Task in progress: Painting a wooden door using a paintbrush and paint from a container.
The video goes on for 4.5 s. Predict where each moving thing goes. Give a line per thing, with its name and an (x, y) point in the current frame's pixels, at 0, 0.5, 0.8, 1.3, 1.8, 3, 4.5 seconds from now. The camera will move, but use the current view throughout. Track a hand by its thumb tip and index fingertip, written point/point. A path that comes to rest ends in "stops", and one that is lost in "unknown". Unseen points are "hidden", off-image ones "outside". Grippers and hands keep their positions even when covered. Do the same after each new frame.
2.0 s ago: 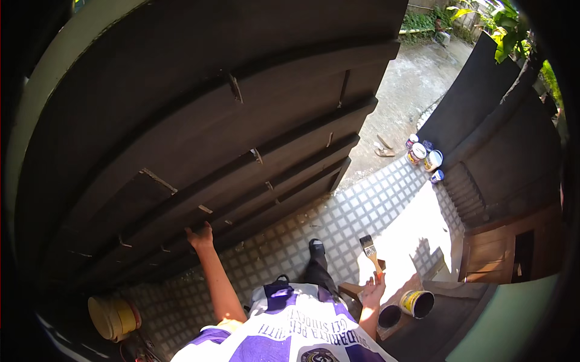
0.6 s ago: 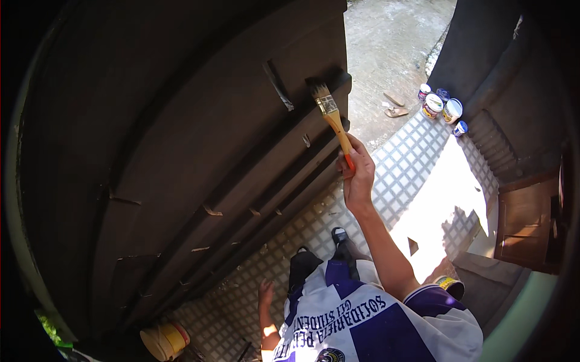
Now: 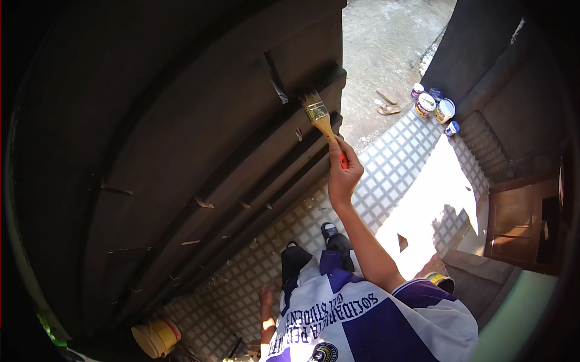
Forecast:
wooden paintbrush with orange-tipped handle: (323, 124) (325, 181) (326, 184) (321, 160) (343, 109) (338, 125) (325, 139)
left hand: (271, 285)/(271, 283) (277, 282)/(276, 279) (261, 279)/(266, 278) (254, 286)/(260, 284) (246, 289)/(256, 286) (260, 288)/(264, 287) (275, 284)/(273, 282)
right hand: (335, 143)/(334, 138) (338, 186)/(330, 194) (332, 195)/(330, 199) (325, 169)/(321, 168) (349, 116)/(344, 122) (342, 131)/(341, 131) (329, 145)/(330, 149)

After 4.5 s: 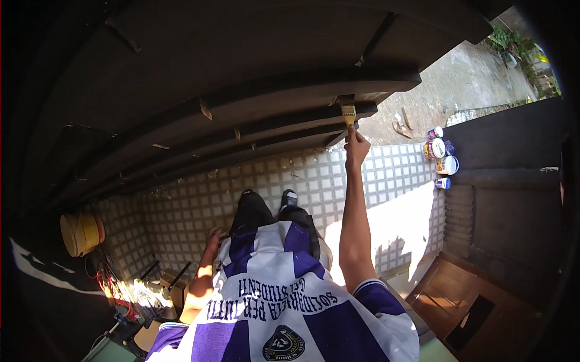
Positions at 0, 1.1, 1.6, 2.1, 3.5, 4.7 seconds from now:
wooden paintbrush with orange-tipped handle: (350, 119) (368, 121) (377, 114) (380, 118) (279, 158) (289, 250)
left hand: (219, 228)/(218, 224) (219, 230)/(217, 226) (218, 229)/(218, 225) (219, 229)/(220, 227) (217, 222)/(216, 222) (218, 183)/(219, 181)
right hand: (351, 126)/(348, 130) (369, 123)/(370, 132) (381, 116)/(382, 124) (384, 119)/(379, 128) (287, 175)/(293, 162) (282, 265)/(290, 262)

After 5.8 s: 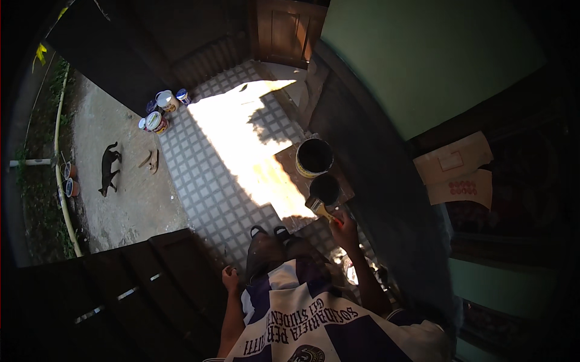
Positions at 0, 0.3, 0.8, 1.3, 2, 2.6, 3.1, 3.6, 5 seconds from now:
wooden paintbrush with orange-tipped handle: (322, 211) (352, 226) (360, 205) (327, 163) (329, 170) (317, 163) (335, 174) (340, 172) (359, 192)
left hand: (233, 269)/(229, 266) (234, 245)/(232, 242) (239, 210)/(241, 211) (286, 247)/(284, 243) (283, 248)/(283, 246) (288, 247)/(288, 246) (287, 246)/(287, 243) stops
right hand: (331, 221)/(334, 214) (358, 232)/(360, 228) (371, 204)/(373, 207) (332, 165)/(334, 161) (339, 181)/(343, 177) (323, 167)/(325, 164) (349, 176)/(352, 178) (354, 174)/(357, 178) (372, 201)/(369, 198)

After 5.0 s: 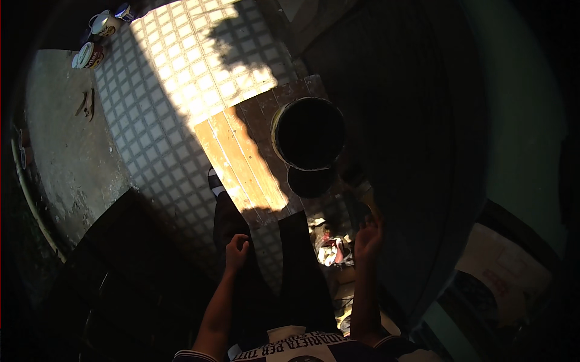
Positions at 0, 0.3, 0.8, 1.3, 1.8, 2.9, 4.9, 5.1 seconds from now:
wooden paintbrush with orange-tipped handle: (366, 196) (341, 203) (314, 186) (305, 194) (298, 192) (349, 212) hidden hidden
left hand: (247, 242)/(246, 238) (247, 242)/(245, 238) (244, 246)/(242, 241) (242, 245)/(241, 239) (242, 244)/(241, 238) (255, 301)/(239, 282) outside outside
right hand: (382, 219)/(378, 211) (362, 224)/(359, 218) (312, 200)/(318, 191) (311, 202)/(314, 194) (304, 204)/(307, 196) (368, 230)/(355, 234) unknown

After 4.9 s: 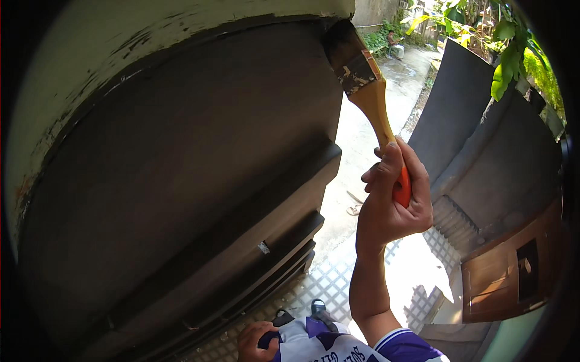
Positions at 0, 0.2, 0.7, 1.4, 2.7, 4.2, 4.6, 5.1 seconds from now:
wooden paintbrush with orange-tipped handle: (369, 98) (367, 112) (376, 91) (335, 135) (350, 257) outside outside outside
left hand: (271, 337)/(271, 327) (266, 331)/(267, 321) (282, 320)/(277, 303) (272, 321)/(264, 305) (266, 326)/(261, 301) outside outside outside
right hand: (389, 154)/(398, 142) (383, 168)/(396, 155) (385, 141)/(402, 130) (353, 182)/(368, 171) (367, 276)/(359, 268) outside outside outside

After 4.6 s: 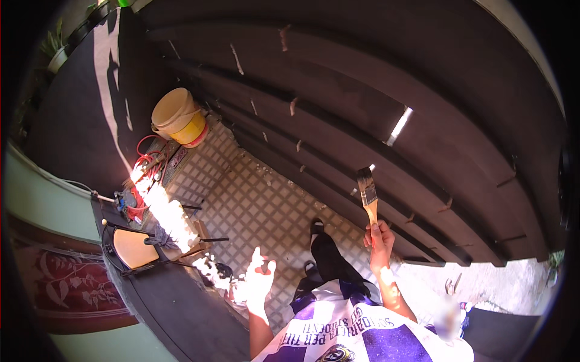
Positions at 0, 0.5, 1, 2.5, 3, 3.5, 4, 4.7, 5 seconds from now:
wooden paintbrush with orange-tipped handle: (371, 206) (287, 128) (246, 104) (189, 73) (200, 66) (201, 70) (200, 78) (199, 67) (202, 56)
left hand: (274, 264)/(258, 250) (255, 231)/(244, 221) (231, 193)/(227, 186) (158, 146)/(161, 142) (152, 147)/(156, 143) (151, 149)/(155, 146) (150, 147)/(154, 142) (154, 146)/(158, 142) (150, 140)/(153, 134)
right hand: (374, 224)/(367, 230) (299, 144)/(296, 140) (260, 104)/(258, 100) (183, 83)/(189, 79) (194, 75)/(194, 77) (196, 79)/(196, 81) (195, 86)/(194, 90) (196, 75)/(194, 78) (196, 65)/(195, 70)

